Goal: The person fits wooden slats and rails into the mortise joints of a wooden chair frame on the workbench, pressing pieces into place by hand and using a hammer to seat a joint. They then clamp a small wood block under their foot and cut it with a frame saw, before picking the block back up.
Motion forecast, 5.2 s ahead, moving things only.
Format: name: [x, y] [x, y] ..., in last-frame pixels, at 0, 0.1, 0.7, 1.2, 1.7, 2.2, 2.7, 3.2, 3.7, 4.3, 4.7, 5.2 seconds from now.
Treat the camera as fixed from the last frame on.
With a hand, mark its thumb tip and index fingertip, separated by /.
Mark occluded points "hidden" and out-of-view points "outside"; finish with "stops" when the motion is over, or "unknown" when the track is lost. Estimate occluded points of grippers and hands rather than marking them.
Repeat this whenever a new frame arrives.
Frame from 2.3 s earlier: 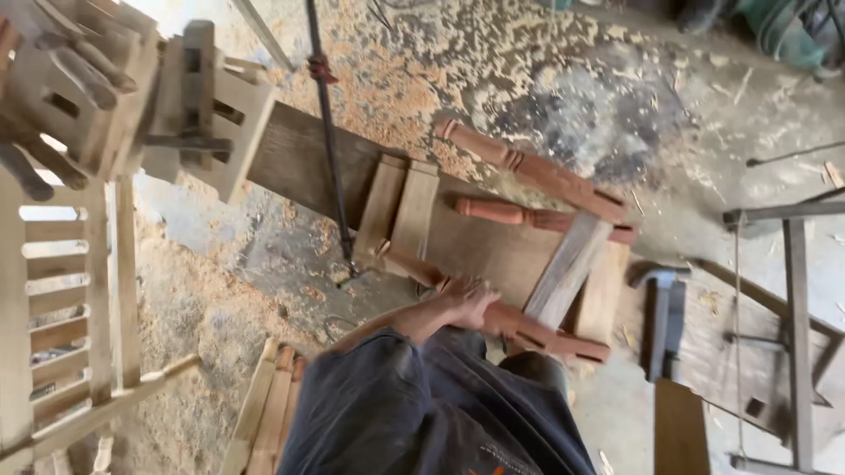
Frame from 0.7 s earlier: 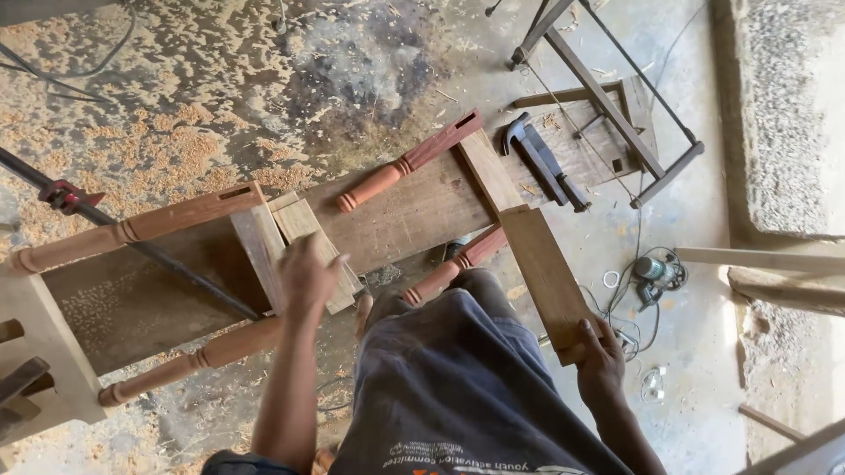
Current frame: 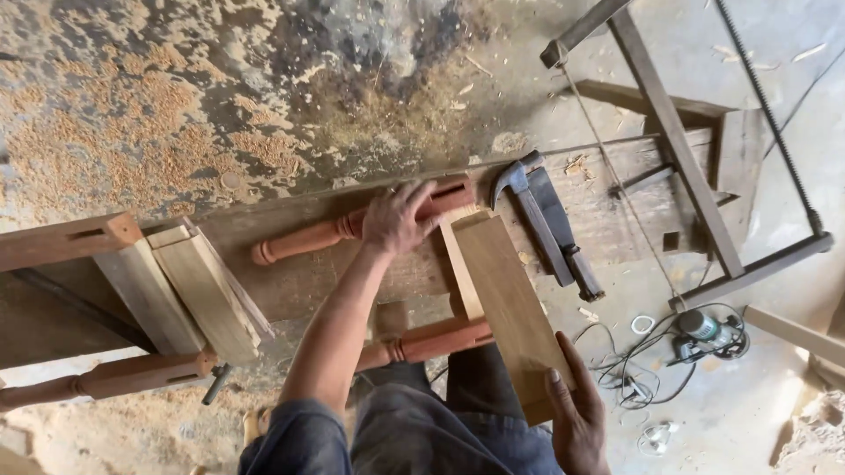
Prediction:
yellowish wooden rail with tenons: [510, 317] [504, 303] [533, 295] [539, 317] [533, 322] [481, 283] [447, 286] [450, 270] [414, 228] [432, 226] [422, 229] [424, 218]
turned leg pair with pale rail: [459, 270] [463, 272] [434, 216] [436, 254] [423, 240] [422, 248] [407, 258] [415, 264] [415, 267] [417, 278] [418, 267] [418, 267]
claw hammer: [533, 219] [533, 219] [533, 219] [533, 219] [533, 219] [533, 219] [533, 219] [533, 219] [533, 219] [533, 219] [533, 219] [508, 193]
left hand: [443, 216]/[428, 181] [448, 230]/[439, 194] [395, 202]/[388, 162] [401, 227]/[408, 188] [378, 210]/[379, 170] [406, 220]/[395, 172] [403, 215]/[401, 193] [403, 218]/[401, 194] [402, 217]/[401, 194] [417, 232]/[408, 181] [451, 235]/[454, 209] [433, 237]/[441, 202]
right hand: [552, 371]/[560, 335] [548, 356]/[556, 324] [579, 356]/[589, 333] [582, 379]/[592, 357] [562, 363]/[563, 328] [526, 329]/[534, 302] [479, 331]/[492, 308] [490, 297]/[501, 282] [412, 291]/[430, 244] [449, 265]/[463, 220] [421, 257]/[439, 200] [495, 238]/[516, 208]

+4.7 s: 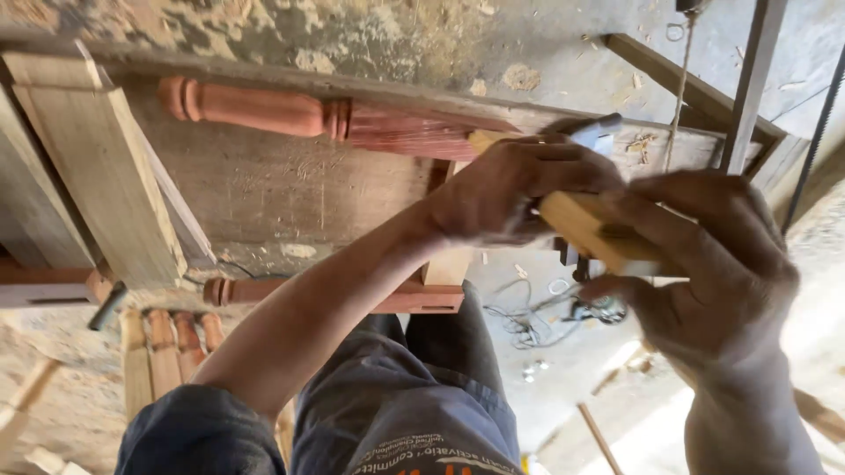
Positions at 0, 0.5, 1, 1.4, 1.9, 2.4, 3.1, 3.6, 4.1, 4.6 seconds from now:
yellowish wooden rail with tenons: [574, 218] [622, 221] [556, 179] [544, 192] [513, 190] [517, 208] [524, 193] [477, 196] [549, 188] [571, 187]
claw hammer: [581, 132] [580, 156] [561, 159] [591, 181] [598, 224] [603, 226] [582, 216] [568, 230] [553, 248] [562, 221]
left hand: [595, 230]/[622, 199] [600, 239]/[633, 195] [551, 200]/[534, 170] [554, 208]/[531, 174] [551, 208]/[545, 186] [552, 213]/[556, 186] [539, 201]/[537, 159] [506, 193]/[507, 172] [519, 202]/[523, 164] [549, 204]/[532, 160]
right hand: [592, 270]/[649, 198] [557, 208]/[596, 179] [566, 198]/[596, 175] [606, 218]/[631, 207] [644, 321]/[690, 306] [636, 329]/[681, 314] [621, 314]/[652, 290] [622, 338]/[657, 316] [611, 347]/[647, 326] [603, 321]/[639, 308]

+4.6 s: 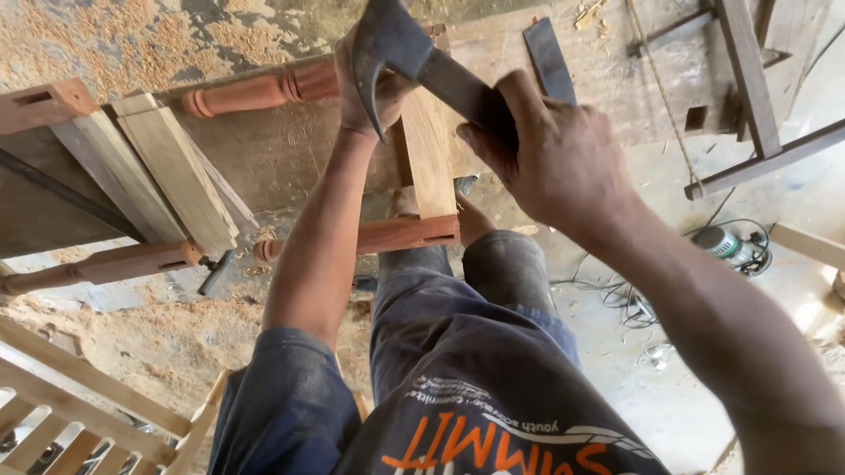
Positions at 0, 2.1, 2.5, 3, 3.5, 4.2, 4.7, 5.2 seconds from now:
yellowish wooden rail with tenons: [433, 40] [435, 18] [439, 155] [460, 160] [460, 160] [460, 160] outside outside
turned leg pair with pale rail: [428, 153] [428, 153] [428, 153] [428, 153] [428, 153] [428, 153] [450, 168] [450, 152]
claw hammer: [442, 77] [509, 159] [530, 186] [535, 220] [601, 175] [532, 173] [569, 96] [569, 96]
left hand: [431, 69]/[413, 42] [501, 32]/outside [475, 201]/[444, 190] [348, 304]/[343, 302] [333, 382]/[322, 375] [338, 270]/[298, 228] [421, 99]/[408, 29] [421, 85]/[411, 25]
right hand: [471, 131]/[511, 114] [503, 212]/[513, 207] [511, 221]/[529, 215] [509, 300]/[529, 289] [572, 270]/[580, 273] [515, 233]/[551, 205] outside/[451, 2] outside

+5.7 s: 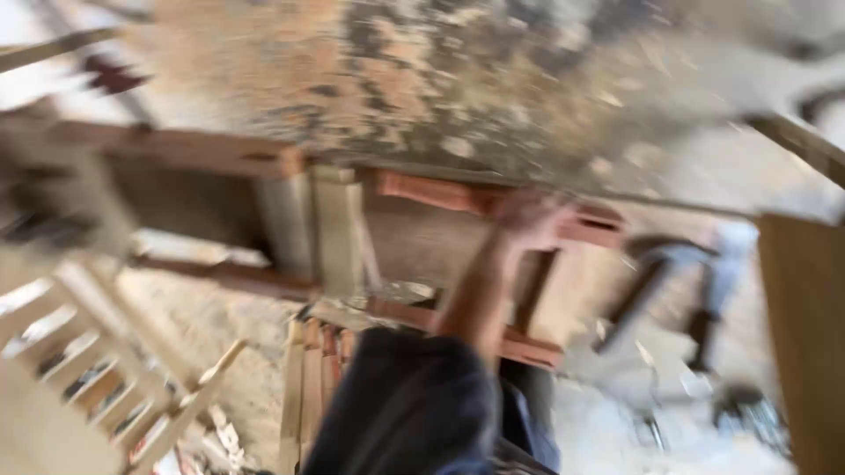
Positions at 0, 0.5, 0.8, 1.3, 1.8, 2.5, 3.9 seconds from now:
yellowish wooden rail with tenons: [805, 343] outside outside [349, 426] [344, 403] [337, 406] [414, 455]
turned leg pair with greyish rail: [287, 230] [287, 230] [287, 230] [287, 230] [287, 230] [287, 230] [345, 236]
turned leg pair with pale rail: [561, 290] [592, 309] stops
left hand: [561, 251]/[571, 204] outside/[405, 414] outside [281, 378]/[270, 352] [334, 320]/[338, 292] [339, 370]/[347, 355] [298, 358]/[305, 315]
right hand: [653, 299]/[611, 280] [503, 427]/[450, 389] outside/[364, 441] [331, 426]/[352, 382] [331, 392]/[356, 356] [327, 439]/[333, 412] outside/[437, 460]

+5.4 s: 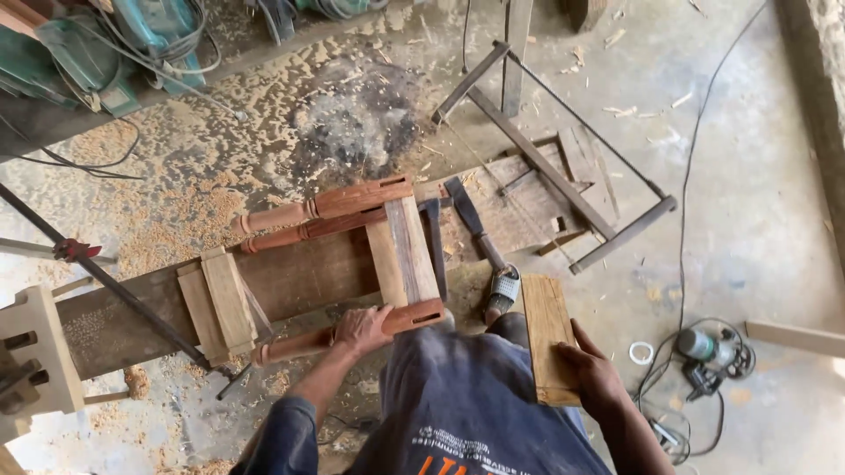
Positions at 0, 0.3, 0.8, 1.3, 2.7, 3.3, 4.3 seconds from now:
yellowish wooden rail with tenons: [551, 339] [592, 312] [556, 311] [438, 335] [354, 303] [347, 297] [336, 288]
turned leg pair with greyish rail: [412, 249] [414, 269] [385, 282] [362, 260] [322, 230] [303, 226] [303, 226]
left hand: [395, 338]/[391, 305] [397, 362]/[396, 325] [378, 373]/[374, 335] [350, 330]/[355, 316] [365, 305]/[360, 288] [360, 316]/[343, 274] [357, 293]/[342, 276]
right hand: [564, 342]/[570, 322] [607, 320]/[606, 294] [576, 314]/[580, 287] [470, 336]/[479, 311] [380, 300]/[386, 293] [387, 294]/[386, 294] [460, 259]/[468, 266]

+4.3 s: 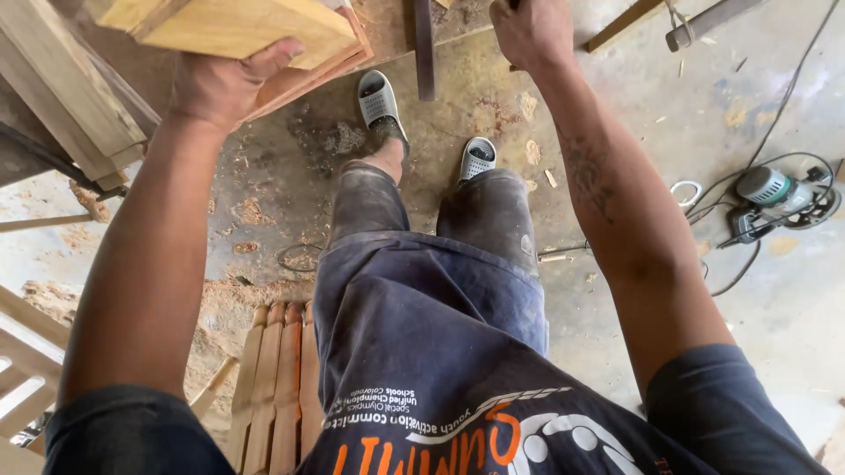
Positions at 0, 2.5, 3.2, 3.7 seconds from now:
yellowish wooden rail with tenons: [231, 24] hidden [202, 8] [202, 8]
turned leg pair with greyish rail: [323, 73] [323, 73] outside outside
claw hammer: [424, 46] [355, 13] [474, 160] [425, 44]
right hand: [502, 2]/[514, 20] [309, 47]/outside [469, 177]/[491, 156] [452, 66]/[468, 18]

